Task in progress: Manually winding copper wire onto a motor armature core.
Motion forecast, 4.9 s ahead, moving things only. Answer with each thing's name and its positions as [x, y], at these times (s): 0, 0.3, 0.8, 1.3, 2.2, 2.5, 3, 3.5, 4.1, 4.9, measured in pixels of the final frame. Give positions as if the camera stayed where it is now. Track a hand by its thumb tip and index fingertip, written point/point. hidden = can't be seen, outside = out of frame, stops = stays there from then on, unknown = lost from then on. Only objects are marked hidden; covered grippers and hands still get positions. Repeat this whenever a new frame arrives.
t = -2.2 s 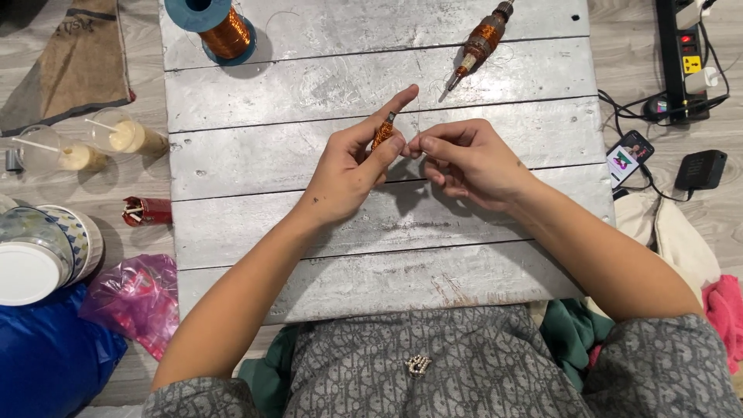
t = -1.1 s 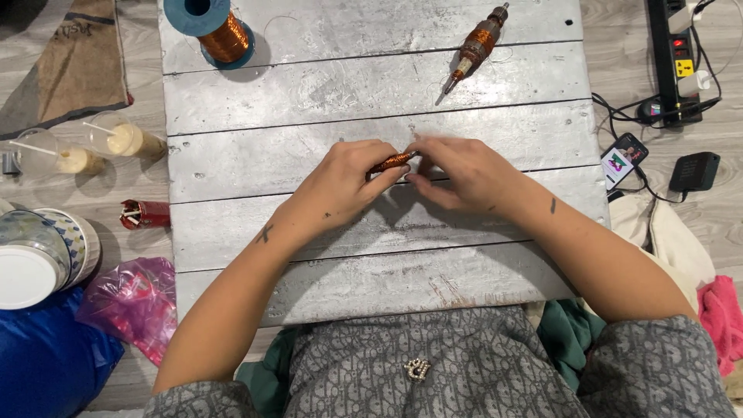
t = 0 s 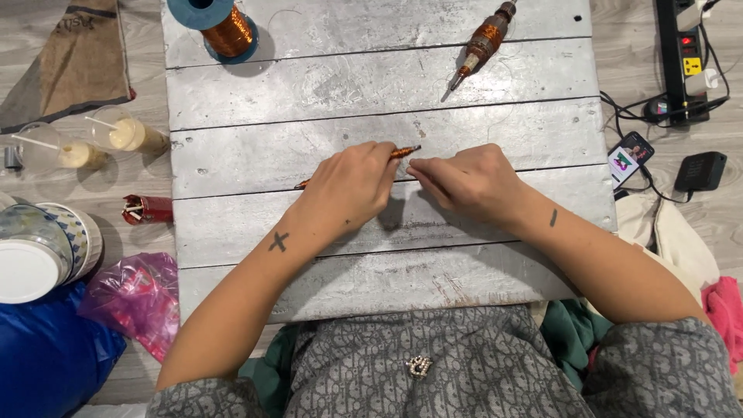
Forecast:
thin rod wrapped in copper wire: [395, 154] [383, 128] [409, 170] [388, 139] [388, 145] [386, 151] [372, 141] [386, 154] [388, 177] [396, 154]
left hand: [393, 159]/[389, 156] [380, 133]/[381, 133] [406, 170]/[407, 170] [383, 143]/[379, 142] [389, 154]/[382, 157] [379, 152]/[386, 166] [378, 143]/[373, 153] [386, 163]/[379, 173] [394, 185]/[375, 196] [410, 157]/[403, 162]
right hand: [422, 166]/[415, 165] [420, 160]/[417, 157] [425, 146]/[424, 140] [415, 164]/[415, 164] [409, 172]/[407, 176] [408, 159]/[408, 162] [406, 167]/[406, 167] [410, 163]/[411, 162] [412, 162]/[416, 167] [513, 69]/[486, 44]

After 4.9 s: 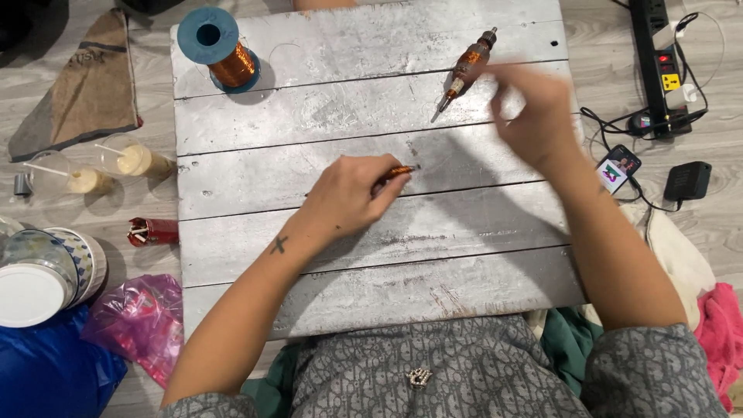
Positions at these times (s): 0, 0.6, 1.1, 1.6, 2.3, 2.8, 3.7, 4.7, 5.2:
thin rod wrapped in copper wire: [392, 173] [388, 171] [367, 171] [361, 222] [374, 214] [363, 180] [367, 207] [368, 189] [365, 167]
motor armature with copper windings: [469, 66] [476, 66] [489, 61] stops
left hand: [406, 175]/[400, 180] [396, 174]/[385, 173] [380, 180]/[364, 177] [376, 227]/[362, 247] [380, 224]/[381, 233] [366, 192]/[370, 198] [372, 222]/[378, 226] [372, 198]/[375, 209] [366, 174]/[371, 185]
right hand: [498, 93]/[471, 72] [520, 77]/[504, 33] [402, 185]/[399, 176] [381, 200]/[374, 199] [398, 183]/[393, 185] [396, 207]/[394, 209] [396, 184]/[393, 181] [394, 193]/[391, 189] [398, 180]/[391, 177]

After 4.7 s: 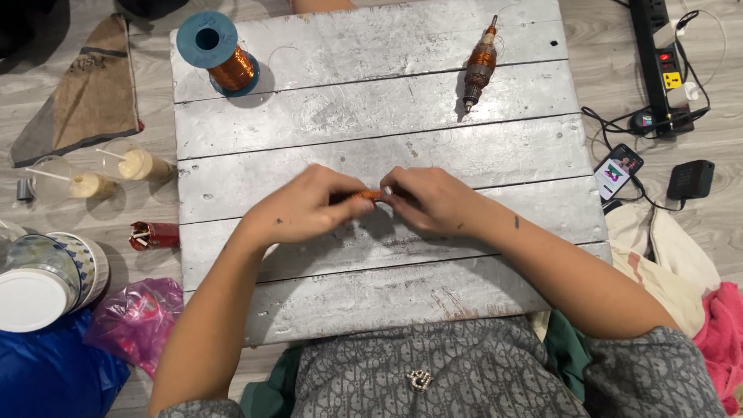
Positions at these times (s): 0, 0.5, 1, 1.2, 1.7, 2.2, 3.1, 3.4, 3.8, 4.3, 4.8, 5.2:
thin rod wrapped in copper wire: [363, 195] [360, 172] [359, 169] [375, 205] [364, 191] [359, 172] [386, 206] [371, 156] [388, 192] [361, 146] [391, 217] [370, 153]
motor armature with copper windings: [479, 67] [479, 67] [479, 67] [479, 67] [479, 67] [479, 67] [491, 68] [505, 84] [514, 105] [499, 132] stops
left hand: [367, 203]/[371, 214] [361, 180]/[367, 190] [358, 176]/[365, 183] [372, 209]/[377, 219] [369, 197]/[371, 206] [361, 178]/[362, 189] [387, 216]/[379, 228] [378, 166]/[374, 181] [391, 202]/[390, 211] [363, 155]/[360, 175] [389, 226]/[382, 236] [375, 166]/[374, 177]
right hand: [389, 199]/[386, 195] [393, 185]/[387, 183] [391, 191]/[389, 191] [395, 177]/[392, 174] [392, 178]/[388, 183] [384, 187]/[393, 190] [396, 172]/[397, 173] [392, 182]/[394, 179] [398, 166]/[397, 163] [390, 179]/[392, 177] [397, 181]/[392, 182] [392, 177]/[385, 174]

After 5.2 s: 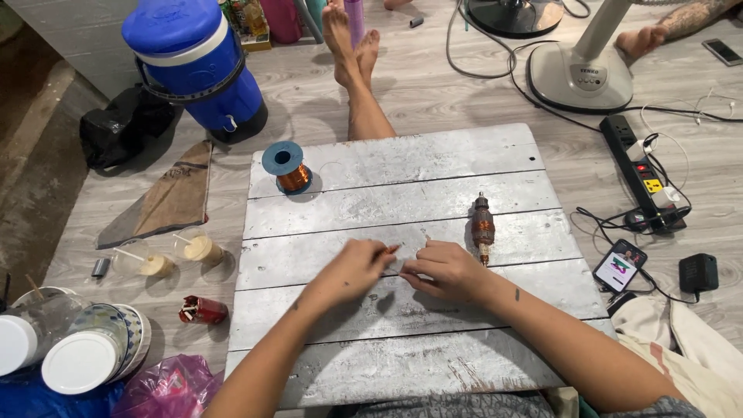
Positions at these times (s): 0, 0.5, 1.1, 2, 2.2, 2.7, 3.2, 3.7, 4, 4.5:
thin rod wrapped in copper wire: [388, 251] [385, 245] [388, 258] [399, 279] [387, 256] [381, 243] [347, 235] [319, 247] [285, 232] [139, 240]
left hand: [392, 260]/[391, 271] [392, 255]/[391, 265] [393, 269]/[391, 278] [404, 292]/[401, 298] [392, 265]/[391, 268] [386, 243]/[390, 257] [353, 214]/[362, 234] [303, 194]/[320, 209] [249, 184]/[270, 195] [69, 205]/[88, 205]
right hand: [406, 270]/[400, 268] [411, 258]/[404, 257] [406, 268]/[400, 265] [412, 273]/[411, 269] [410, 275]/[408, 270] [413, 264]/[407, 259] [421, 246]/[409, 219] [427, 242]/[420, 206] [426, 243]/[420, 210] [425, 236]/[423, 221]

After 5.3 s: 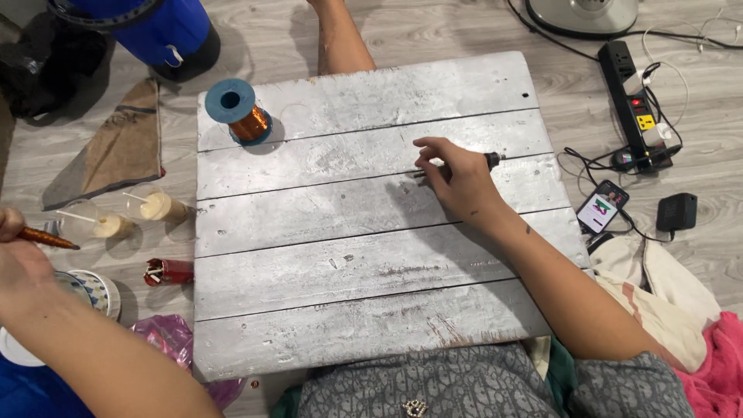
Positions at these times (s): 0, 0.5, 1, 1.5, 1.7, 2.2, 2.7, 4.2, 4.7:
thin rod wrapped in copper wire: [35, 236] [116, 231] [219, 224] [353, 216] [368, 224] [379, 221] [373, 239] [365, 213] [353, 197]
right hand: [422, 168]/[415, 145] [473, 131]/[466, 104] [442, 157]/[431, 138] [375, 239]/[380, 216] [379, 237]/[378, 209] [388, 229]/[383, 231] [389, 222]/[390, 222] [392, 226]/[393, 225] [394, 208]/[392, 207]

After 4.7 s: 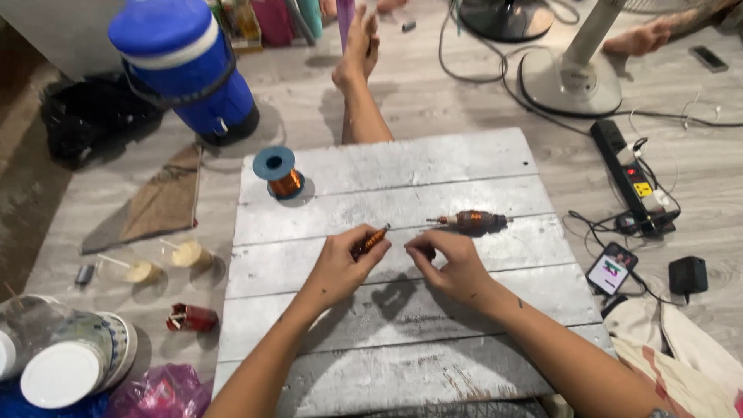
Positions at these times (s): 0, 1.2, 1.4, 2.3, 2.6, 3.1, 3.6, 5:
thin rod wrapped in copper wire: [371, 240] [388, 250] [386, 248] [378, 245] [387, 245] [376, 234] [370, 235] [391, 282]
left hand: [389, 247]/[385, 249] [406, 257]/[406, 260] [405, 256]/[404, 258] [394, 244]/[394, 256] [396, 245]/[394, 259] [388, 235]/[387, 252] [383, 232]/[383, 251] [389, 280]/[393, 294]
right hand: [407, 251]/[406, 250] [406, 252]/[408, 253] [410, 242]/[412, 241] [402, 255]/[398, 233] [403, 252]/[403, 251] [414, 242]/[403, 239] [412, 241]/[407, 230] [402, 264]/[405, 264]

